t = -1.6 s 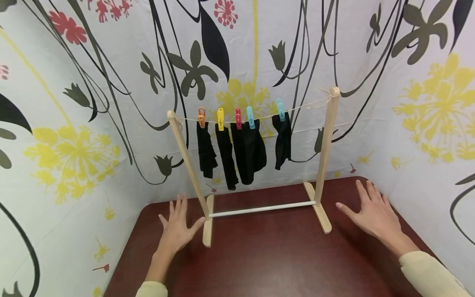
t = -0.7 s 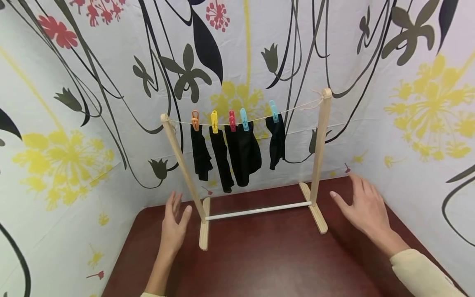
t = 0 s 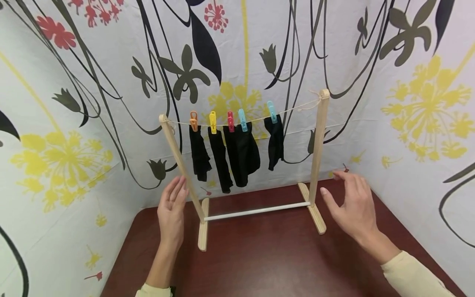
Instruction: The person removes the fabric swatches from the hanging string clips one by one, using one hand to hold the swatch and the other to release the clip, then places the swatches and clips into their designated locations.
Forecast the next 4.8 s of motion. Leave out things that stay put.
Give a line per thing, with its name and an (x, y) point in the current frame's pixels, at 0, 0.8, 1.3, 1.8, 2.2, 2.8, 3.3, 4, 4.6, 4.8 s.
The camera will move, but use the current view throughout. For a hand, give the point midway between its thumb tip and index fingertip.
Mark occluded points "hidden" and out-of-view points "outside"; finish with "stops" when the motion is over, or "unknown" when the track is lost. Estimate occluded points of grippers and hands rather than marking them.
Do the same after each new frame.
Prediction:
left hand: (184, 184) (195, 165) (199, 164) (202, 164) (208, 165) (208, 172) stops
right hand: (333, 180) (306, 190) (280, 181) (246, 168) (235, 159) (218, 127) (205, 114) (193, 112) (191, 120) (191, 119)

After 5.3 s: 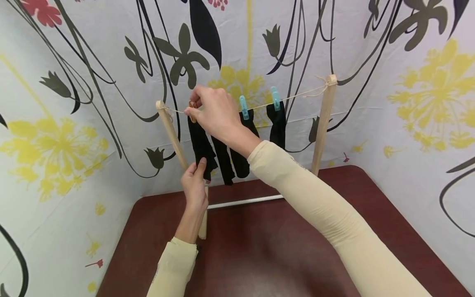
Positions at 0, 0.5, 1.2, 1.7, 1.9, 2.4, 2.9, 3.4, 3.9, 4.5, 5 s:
orange clothespin: (192, 113) (194, 116) (195, 116) (197, 115) (198, 115) (199, 114) (199, 110) (198, 108) (208, 118) (238, 156) (273, 177)
black fabric swatch: (201, 147) (202, 147) (201, 148) (201, 150) (201, 155) (204, 172) (202, 175) (201, 179) (196, 185) (189, 193) (175, 205)
left hand: (210, 164) (211, 159) (208, 159) (208, 164) (209, 167) (207, 170) (205, 171) (202, 175) (197, 181) (188, 190) (175, 202)
right hand: (192, 108) (192, 108) (195, 109) (197, 108) (198, 107) (199, 106) (197, 102) (198, 100) (209, 116) (239, 154) (275, 183)

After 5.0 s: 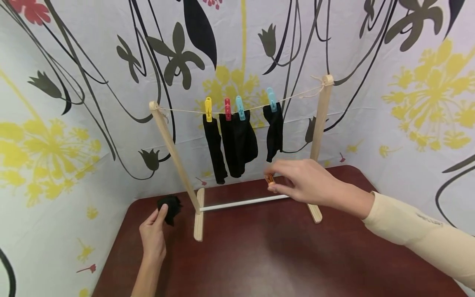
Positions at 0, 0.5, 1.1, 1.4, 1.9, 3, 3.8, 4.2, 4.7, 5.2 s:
orange clothespin: (269, 179) (290, 203) (298, 226) (298, 231) (301, 235) hidden hidden (316, 244) stops
black fabric swatch: (170, 208) (166, 221) (175, 232) (175, 236) (177, 239) (176, 240) (170, 248) stops
left hand: (170, 204) (169, 216) (177, 231) (176, 239) (173, 252) (170, 256) (167, 241) (176, 222) (190, 202) (196, 181)
right hand: (272, 185) (292, 211) (300, 233) (301, 237) (306, 241) (311, 247) (304, 237) (297, 197) (288, 172) (272, 148)

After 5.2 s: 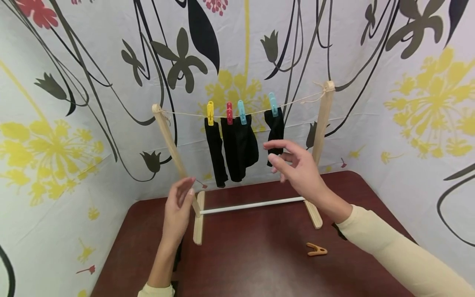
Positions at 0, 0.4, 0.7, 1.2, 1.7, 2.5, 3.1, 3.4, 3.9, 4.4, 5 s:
black fabric swatch: (216, 153) (216, 153) (216, 153) (216, 153) (216, 153) (218, 153) (219, 155) (218, 157) (219, 158) (223, 184) (223, 189)
left hand: (196, 184) (206, 174) (207, 166) (207, 157) (217, 160) (222, 165) (227, 168) (225, 169) (226, 172) (225, 175) (225, 182)
right hand: (272, 152) (251, 136) (229, 123) (211, 105) (209, 102) (211, 103) (209, 106) (208, 107) (210, 108) (211, 105) (214, 97)

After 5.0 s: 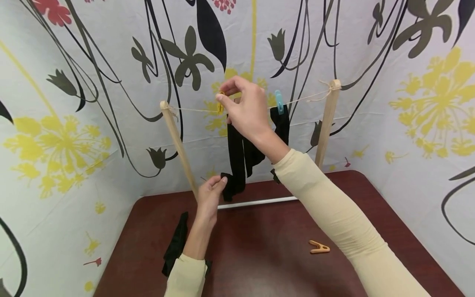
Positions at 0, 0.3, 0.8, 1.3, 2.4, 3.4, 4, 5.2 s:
yellow clothespin: (220, 105) (224, 104) (244, 121) (264, 165) (312, 209) (322, 231) stops
black fabric swatch: (228, 186) (226, 188) (215, 196) (204, 203) (179, 226) (181, 233) (183, 237) (191, 216)
left hand: (230, 179) (229, 182) (219, 189) (208, 202) (181, 225) (179, 235) (178, 246) (162, 225)
right hand: (221, 94) (226, 94) (246, 112) (267, 157) (312, 205) (320, 230) (319, 234) (317, 202)

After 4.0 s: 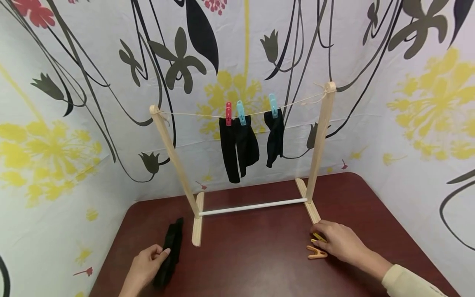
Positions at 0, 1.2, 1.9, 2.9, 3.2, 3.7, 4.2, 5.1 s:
black fabric swatch: (170, 252) (167, 239) stops
left hand: (171, 254) (154, 233) (171, 199) (205, 173) (216, 171) (230, 155) (236, 155) (239, 166)
right hand: (317, 239) (314, 207) (301, 182) (267, 130) (252, 117) (227, 103) (228, 106) (230, 114)

